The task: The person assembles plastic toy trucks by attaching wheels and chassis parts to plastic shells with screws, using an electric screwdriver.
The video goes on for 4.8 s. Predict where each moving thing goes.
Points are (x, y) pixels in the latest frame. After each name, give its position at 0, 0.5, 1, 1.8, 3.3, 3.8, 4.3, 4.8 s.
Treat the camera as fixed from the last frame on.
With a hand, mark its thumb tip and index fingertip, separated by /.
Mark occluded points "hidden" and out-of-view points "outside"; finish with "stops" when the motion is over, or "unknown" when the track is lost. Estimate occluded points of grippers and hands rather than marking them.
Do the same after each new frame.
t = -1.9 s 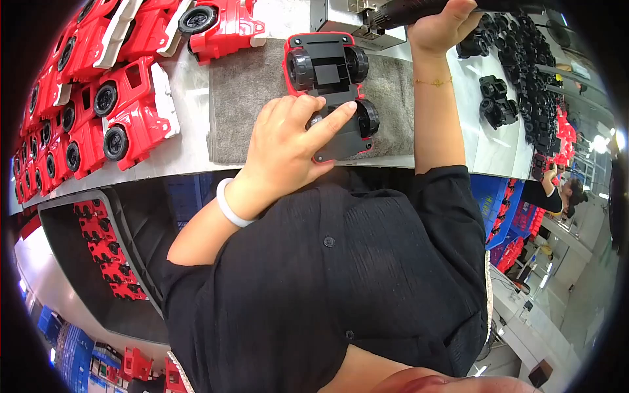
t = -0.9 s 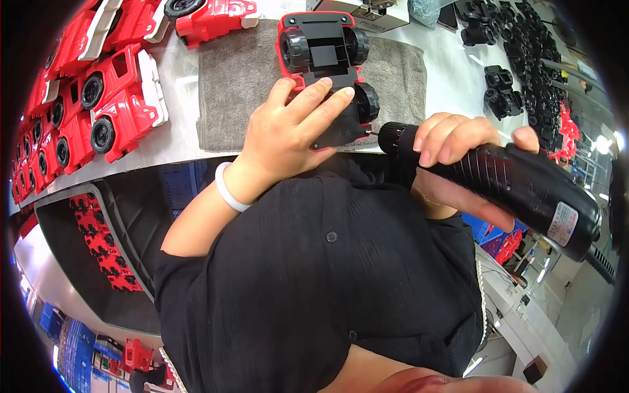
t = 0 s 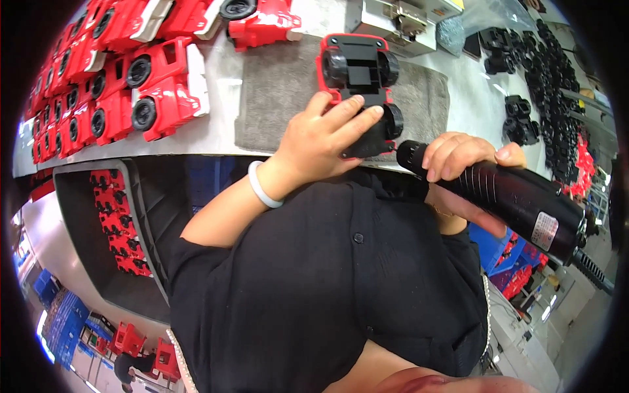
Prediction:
black electric screwdriver: (496, 192) (499, 130) (447, 102) (441, 88) (441, 88) (441, 88) (453, 105) (506, 26)
assembled red toy truck: (360, 93) (247, 12) outside (198, 3) stops
black wheeled truck chassis: (519, 121) (519, 121) (519, 121) (519, 121) (355, 98) (353, 100) (353, 107) (370, 116)
left hand: (353, 152)/(380, 113) (190, 49)/(197, 17) (175, 42)/(152, 24) unknown
right hand: (493, 250)/(509, 151) (527, 148)/(505, 98) (458, 94)/(442, 80) (517, 135)/(533, 150) (399, 149)/(397, 146) (396, 161)/(391, 130) (451, 96)/(448, 77) (527, 47)/outside

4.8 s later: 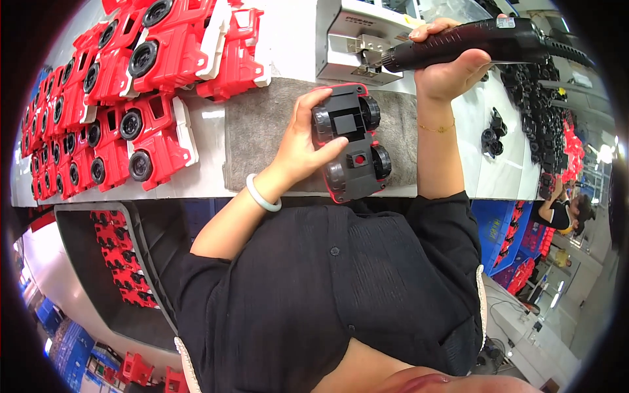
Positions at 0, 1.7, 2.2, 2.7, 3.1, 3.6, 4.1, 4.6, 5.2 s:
black electric screwdriver: (467, 44) (439, 40) (446, 31) (465, 61) (432, 48) (443, 45) (447, 35) (483, 70) (462, 62)
black wheeled truck chassis: (351, 142) (367, 122) (359, 142) (360, 149) (364, 147) (358, 147) stops
left hand: (343, 144)/(326, 92) (351, 127)/(328, 75) (347, 133)/(330, 85) (348, 140)/(331, 88) (350, 139)/(332, 86) (348, 138)/(331, 87) stops
right hand: (487, 65)/(473, 11) (463, 47)/(442, 12) (460, 41)/(454, 13) (528, 105)/(480, 19) (487, 108)/outside (502, 104)/outside (466, 53)/(469, 2) (531, 117)/(513, 33) (504, 107)/(469, 22)

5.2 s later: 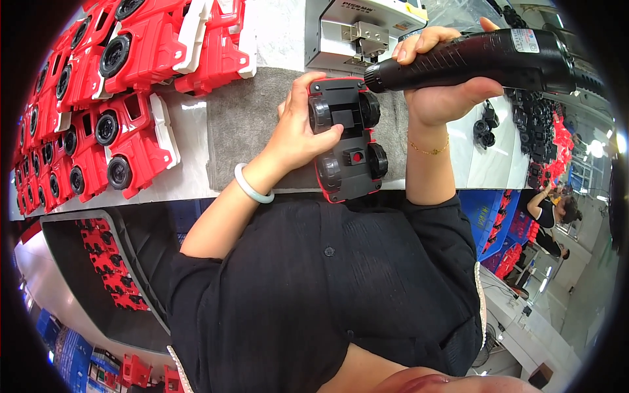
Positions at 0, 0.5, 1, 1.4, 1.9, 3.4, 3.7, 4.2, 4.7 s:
black electric screwdriver: (472, 60) (452, 26) (459, 38) (528, 129) (541, 176) (513, 220) (489, 227) (475, 232) (455, 235)
red plastic truck shell: (343, 140) (341, 142) (338, 137) (360, 160) (360, 160) (355, 118) (346, 126) (340, 123) (342, 119)
black wheeled truck chassis: (347, 140) (347, 142) (343, 137) (353, 160) (353, 160) (380, 124) (358, 124) (348, 120) (353, 116)
left hand: (338, 129)/(321, 76) (340, 179)/(313, 102) (344, 194)/(350, 156) (345, 138)/(341, 111) (314, 131)/(314, 124) (363, 170)/(399, 155) (357, 176)/(363, 147) (353, 183)/(347, 160) (351, 181)/(352, 163)
right hand: (514, 112)/(483, 20) (496, 60)/(457, 11) (521, 75)/(492, 22) (548, 166)/(514, 85) (542, 215)/(535, 134) (540, 284)/(573, 224) (517, 291)/(557, 205) (506, 297)/(552, 209) (490, 299)/(523, 184)

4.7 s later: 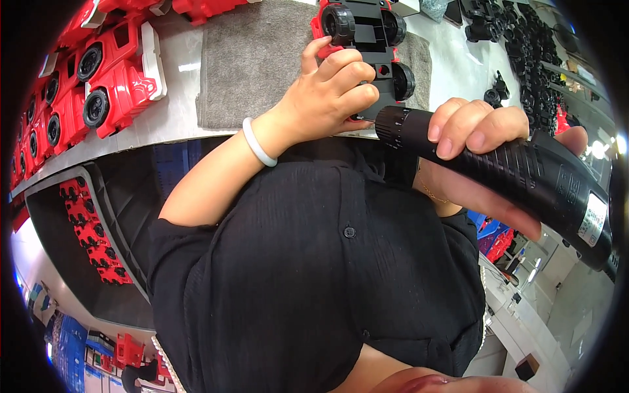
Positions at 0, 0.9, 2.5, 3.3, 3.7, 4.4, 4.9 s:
black electric screwdriver: (506, 167) (585, 174) outside (538, 155) (521, 163) (513, 171) (459, 89)
red plastic truck shell: (356, 54) (348, 40) (343, 58) (341, 57) (343, 55) (350, 50) (100, 175)
black wheeled truck chassis: (368, 54) (348, 45) (352, 58) (352, 54) (356, 53) (360, 47) (73, 159)
left hand: (363, 122)/(367, 98) (352, 111)/(355, 84) (353, 123)/(356, 97) (374, 117)/(410, 81) (382, 111)/(405, 82) (381, 114)/(407, 81) (82, 227)/(74, 157)
right hand: (541, 252)/(575, 109) (575, 218)/(567, 91) unknown

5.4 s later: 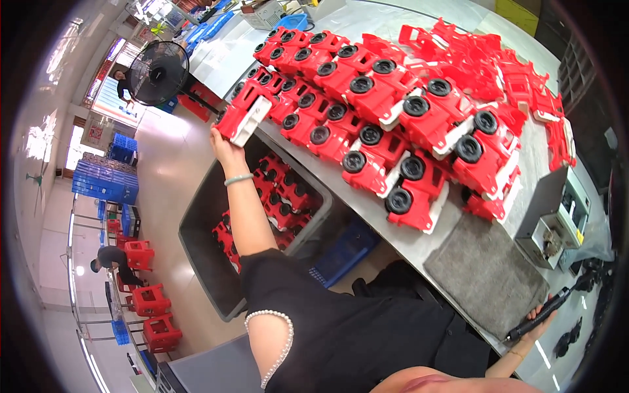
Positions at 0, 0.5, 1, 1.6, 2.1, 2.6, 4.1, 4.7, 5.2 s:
black electric screwdriver: (538, 315) (538, 325) (536, 315) (536, 309) (540, 301) stops
red plastic truck shell: (246, 113) (250, 79) stops
black wheeled truck chassis: (228, 103) (235, 77) (231, 71) hidden hidden hidden hidden hidden hidden
red plastic truck shell: hidden hidden hidden (513, 65) (516, 37) (501, 279) (489, 286) stops
black wheeled truck chassis: (568, 338) (568, 338) (568, 338) (568, 338) (573, 334) (572, 323) (521, 300) stops
left hand: (210, 128)/(213, 121) (220, 94)/(221, 90) (208, 89)/(214, 88) (502, 75)/(519, 55) (516, 30)/(516, 15) (466, 313)/(481, 315) (496, 272)/(508, 244) (489, 278)/(500, 242) (489, 277)/(499, 240)
right hand: (555, 310)/(552, 294) (553, 320)/(552, 308) (552, 310)/(547, 298) (533, 300)/(543, 298) (559, 333)/(570, 330) (559, 349)/(568, 338) unknown

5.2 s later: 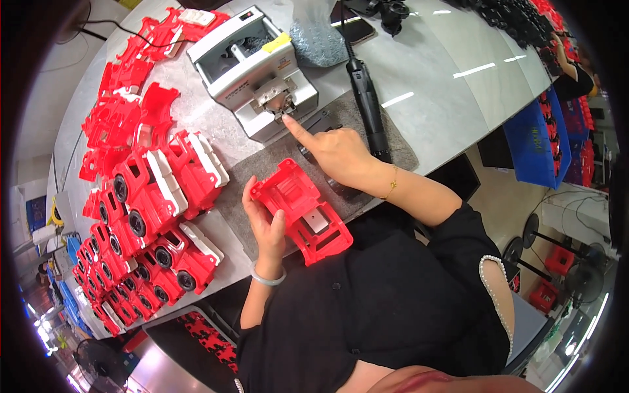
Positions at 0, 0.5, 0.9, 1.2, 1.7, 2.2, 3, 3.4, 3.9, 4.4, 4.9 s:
red plastic truck shell: (302, 211) (294, 208) (294, 209) (293, 211) (298, 212) (288, 219) (312, 195) (301, 215) (300, 218) (298, 210) (300, 209)
black wheeled truck chassis: (332, 162) (332, 162) (332, 162) (332, 162) (332, 162) (332, 162) (335, 174) (306, 203) (306, 207) stops
left hand: (283, 210)/(251, 179) (269, 207)/(249, 176) (270, 209)/(251, 177) (268, 209)/(249, 179) (277, 210)/(249, 182) (267, 214)/(246, 184) (257, 183)/(260, 168) (253, 206)/(270, 166) (262, 199)/(274, 167) (286, 206)/(263, 164) (286, 206)/(256, 171)
right hand: (318, 150)/(290, 118) (307, 149)/(282, 116) (310, 146)/(285, 116) (497, 36)/(530, 16) (401, 107)/(362, 74) (314, 154)/(294, 131) (368, 210)/(343, 156) (335, 237)/(312, 203) (331, 250)/(310, 210) (326, 249)/(316, 215) (327, 222)/(328, 206)

